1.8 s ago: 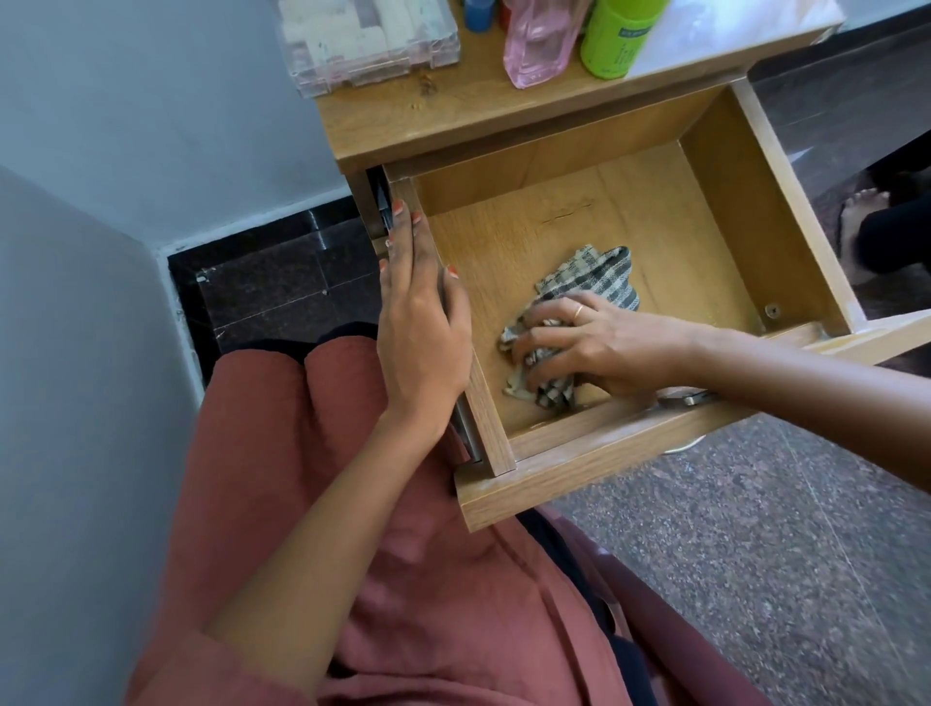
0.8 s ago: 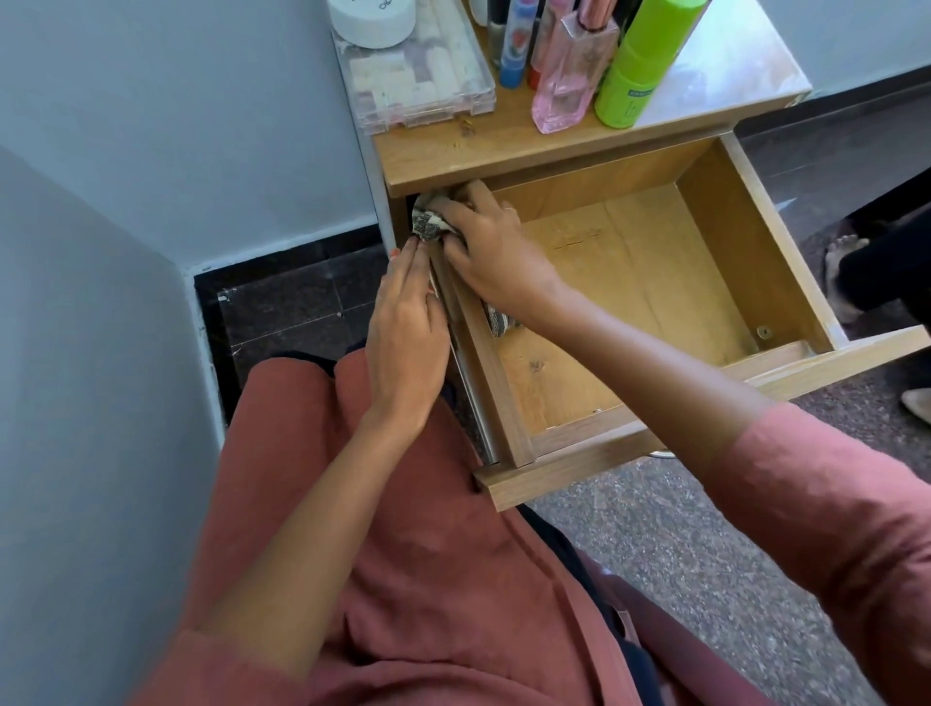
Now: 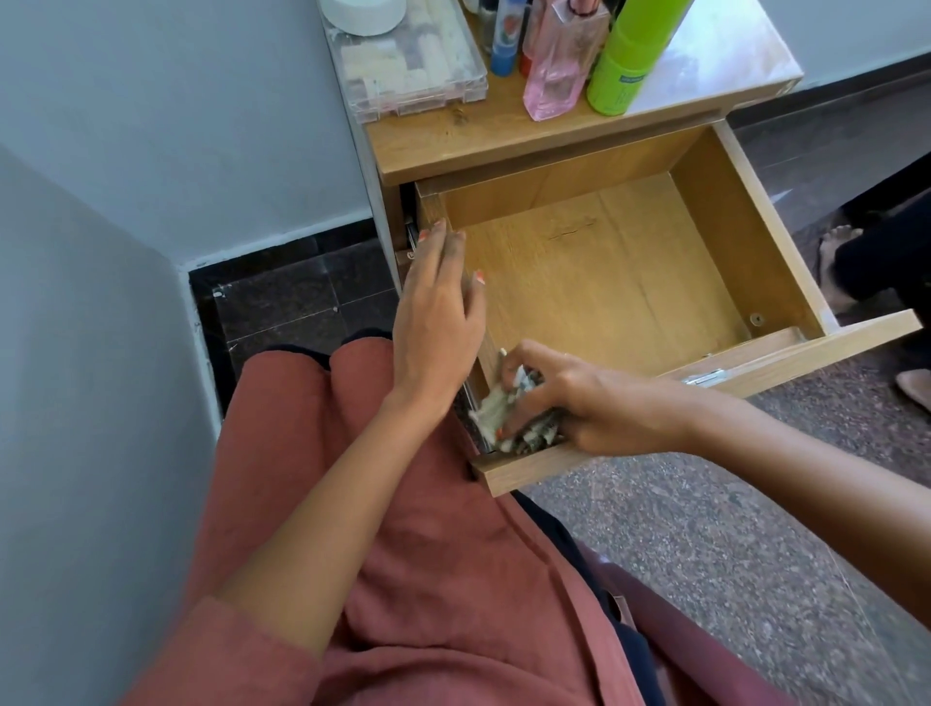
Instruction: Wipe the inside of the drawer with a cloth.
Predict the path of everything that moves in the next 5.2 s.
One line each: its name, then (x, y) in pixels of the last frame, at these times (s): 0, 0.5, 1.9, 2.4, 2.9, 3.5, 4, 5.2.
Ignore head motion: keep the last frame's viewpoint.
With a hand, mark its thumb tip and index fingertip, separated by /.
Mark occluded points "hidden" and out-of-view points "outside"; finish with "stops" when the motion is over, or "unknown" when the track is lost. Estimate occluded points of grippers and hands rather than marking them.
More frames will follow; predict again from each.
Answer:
green checked cloth: (512, 412) (593, 382) (710, 330) (765, 287) (833, 276) (711, 187) (699, 183) (638, 363)
right hand: (557, 409)/(492, 428) (608, 409)/(572, 428) (738, 348)/(710, 378) (803, 291)/(764, 283) (857, 225)/(855, 181) (727, 155)/(759, 129) (708, 172)/(739, 141) (652, 376)/(613, 355)

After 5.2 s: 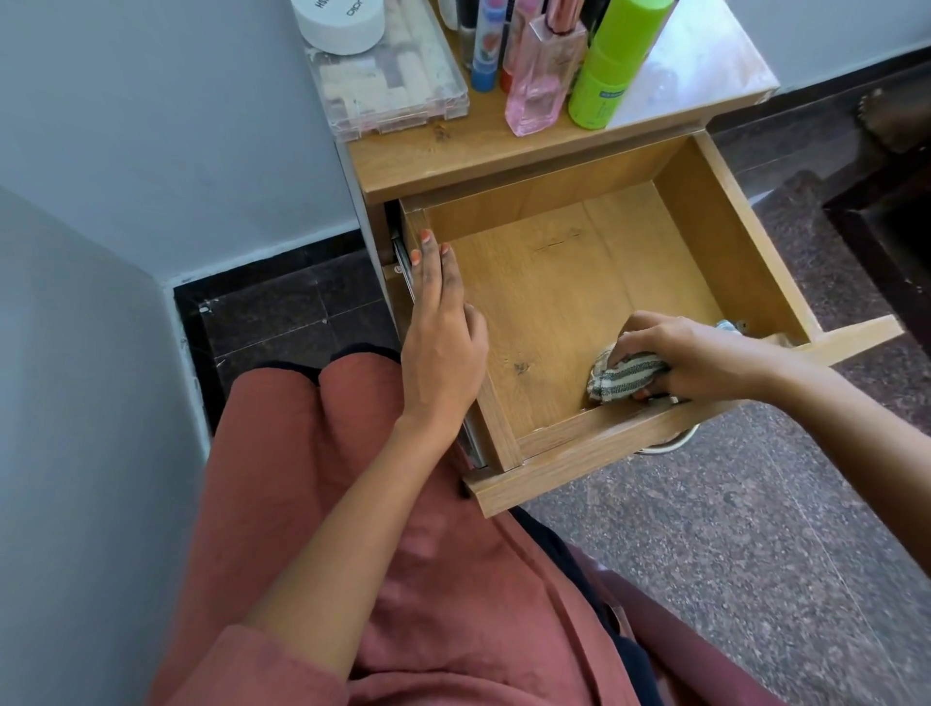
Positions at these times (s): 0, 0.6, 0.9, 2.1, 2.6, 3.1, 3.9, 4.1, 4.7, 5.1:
green checked cloth: (628, 373) (609, 367) (614, 294) (553, 303) (564, 284) (621, 250) outside outside outside outside
left hand: (462, 296)/(443, 236) (463, 294)/(444, 236) (506, 294)/(506, 244) (545, 232)/(541, 243) (568, 260)/(526, 231) (612, 212)/(566, 176) unknown
right hand: (642, 385)/(603, 365) (619, 372)/(585, 354) (591, 282)/(586, 247) (546, 280)/(549, 279) (590, 254)/(603, 243) (642, 234)/(602, 229) (791, 39)/outside (760, 18)/outside (716, 16)/outside (728, 2)/outside

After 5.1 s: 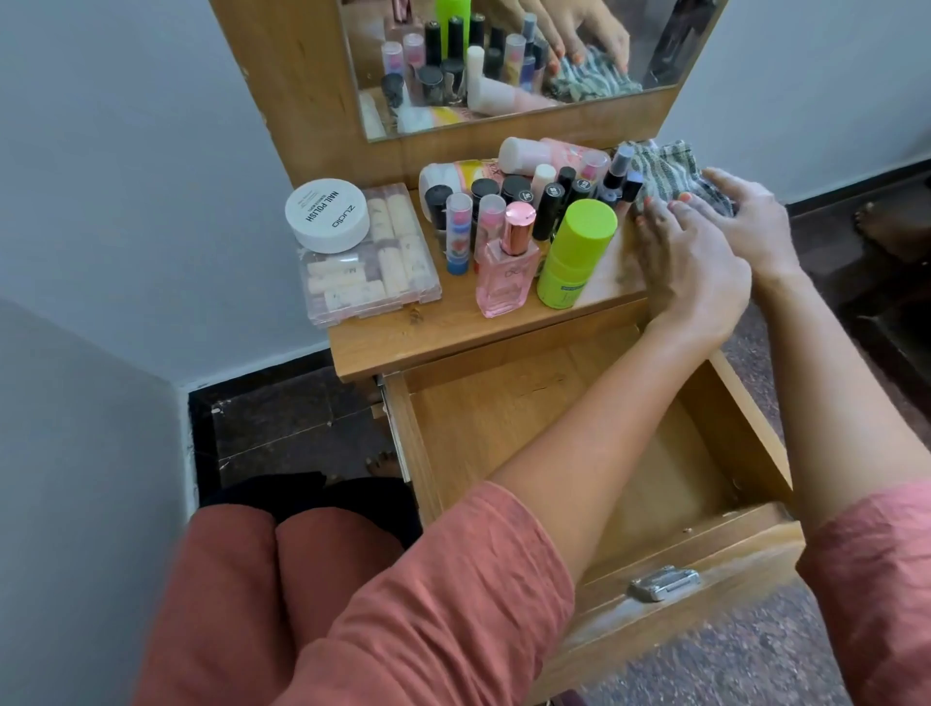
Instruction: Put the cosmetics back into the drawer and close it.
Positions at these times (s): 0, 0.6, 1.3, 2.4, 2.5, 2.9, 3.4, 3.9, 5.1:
green checked cloth: (672, 175) (683, 210) stops
pink perfume bottle: (506, 268) (506, 268) (506, 268) (513, 260) (513, 262) (556, 304) (608, 361) (609, 340) (616, 325)
lime green bottle: (576, 253) (576, 253) (576, 253) (576, 254) (579, 256) (622, 295) (654, 359) (651, 335) (655, 320)
right hand: (684, 195)/(702, 167) (678, 302)/(684, 277) (536, 382)/(541, 358) (549, 271)/(607, 241) (549, 270)/(608, 238) (586, 310)/(638, 273) (631, 371)/(670, 346) (643, 343)/(665, 329) (646, 351)/(639, 355)

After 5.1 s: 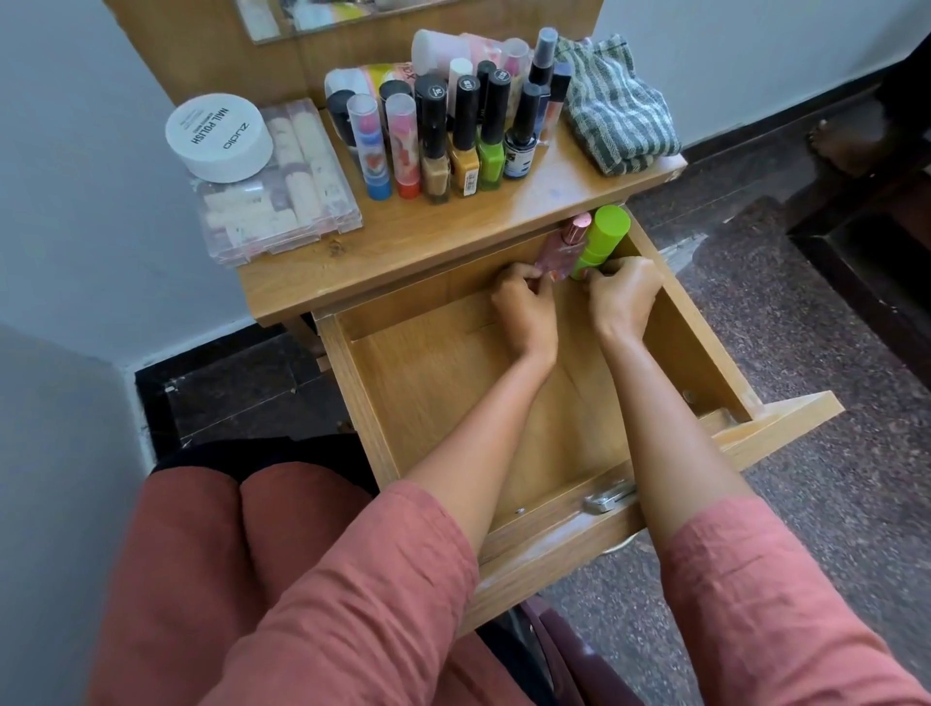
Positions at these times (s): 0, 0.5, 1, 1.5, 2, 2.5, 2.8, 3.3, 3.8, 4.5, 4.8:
clear plastic box: (276, 186) (276, 186) (276, 186) (274, 185) (267, 195) (292, 297) (377, 378) (490, 389) (473, 376) (465, 376) (447, 378)
round white jar: (218, 137) (218, 137) (218, 137) (221, 134) (207, 151) (228, 247) (333, 327) (458, 355) (439, 351) (431, 352) (406, 350)
left hand: (542, 281)/(539, 280) (538, 290)/(539, 279) (272, 242)/(278, 225) (197, 142)/(193, 185) (199, 155)/(220, 178) (221, 253)/(235, 261) (327, 330)/(324, 333) (442, 362)/(428, 360) (430, 364)/(414, 367) (460, 401)/(395, 339) (433, 380)/(427, 314)
right hand: (595, 274)/(589, 280) (575, 279)/(566, 274) (373, 219)/(389, 211) (326, 177)/(361, 179) (309, 191)/(341, 195) (346, 302)/(377, 305) (437, 392)/(466, 395) (526, 410)/(555, 387) (507, 393)/(525, 378) (497, 367)/(502, 352) (475, 369)/(483, 352)

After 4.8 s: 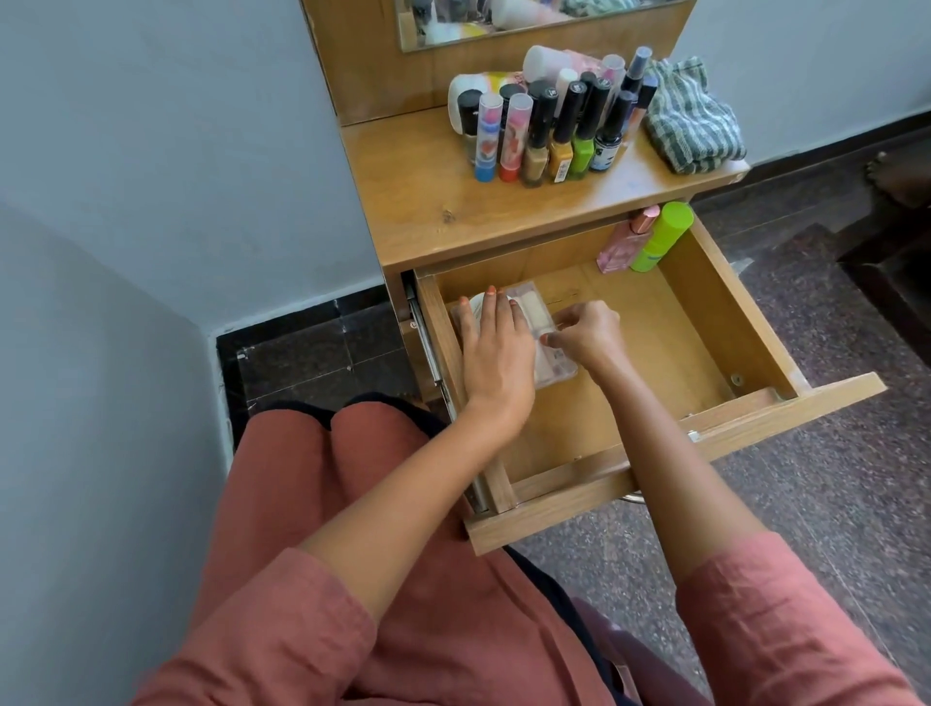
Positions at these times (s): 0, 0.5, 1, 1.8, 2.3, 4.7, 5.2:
round white jar: (490, 311) (478, 311) stops
left hand: (509, 340)/(509, 283) (516, 358)/(506, 286) (482, 323)/(489, 283) (466, 392)/(476, 373) (522, 275)/(525, 265) unknown
right hand: (543, 338)/(549, 326) (529, 338)/(536, 325) (521, 322)/(526, 293) (544, 325)/(546, 304) (575, 267)/(566, 251) (634, 242)/(622, 249) (627, 252)/(617, 253)

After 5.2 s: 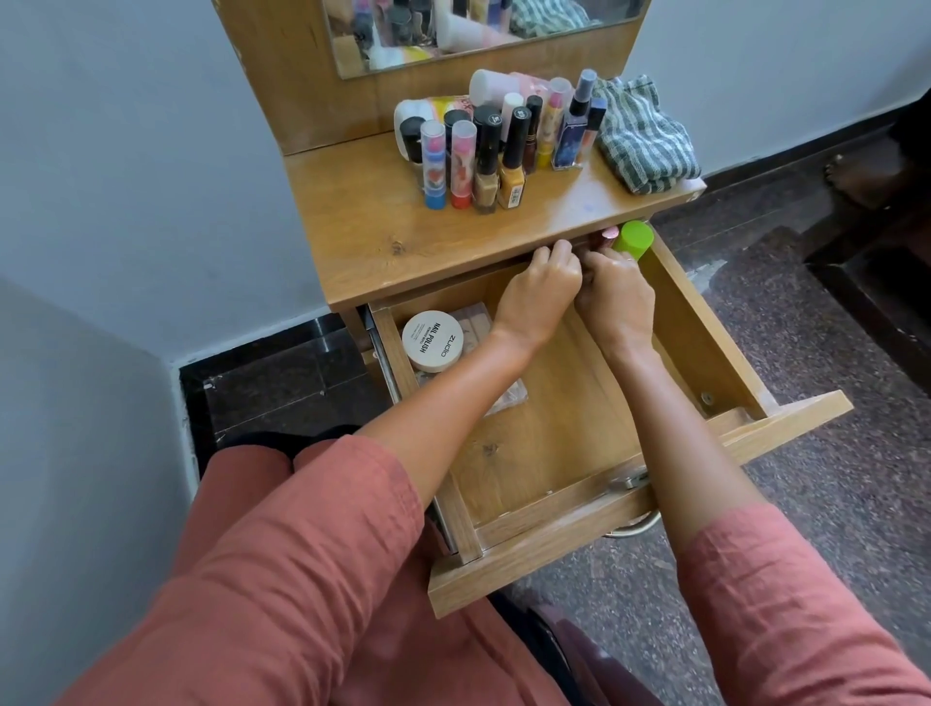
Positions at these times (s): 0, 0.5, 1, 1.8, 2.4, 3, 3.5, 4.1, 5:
beige nail polish bottle: (486, 172) (486, 172) (500, 187) (525, 214) (532, 303) (524, 309) (515, 309) (505, 306) (505, 306)
yellow nail polish bottle: (512, 169) (512, 169) (512, 169) (545, 192) (551, 293) (536, 302) (529, 303) stops
red and pink lip balm tube: (463, 164) (463, 164) (463, 164) (463, 164) (463, 164) (463, 164) (463, 164) (463, 164) (487, 191)
right hand: (588, 274)/(578, 275) (595, 260)/(582, 252) (541, 158)/(547, 115) (555, 145)/(546, 111) (570, 267)/(559, 240) (548, 288)/(543, 266) (553, 289)/(534, 265) (542, 237)/(531, 221) (492, 164)/(480, 129)

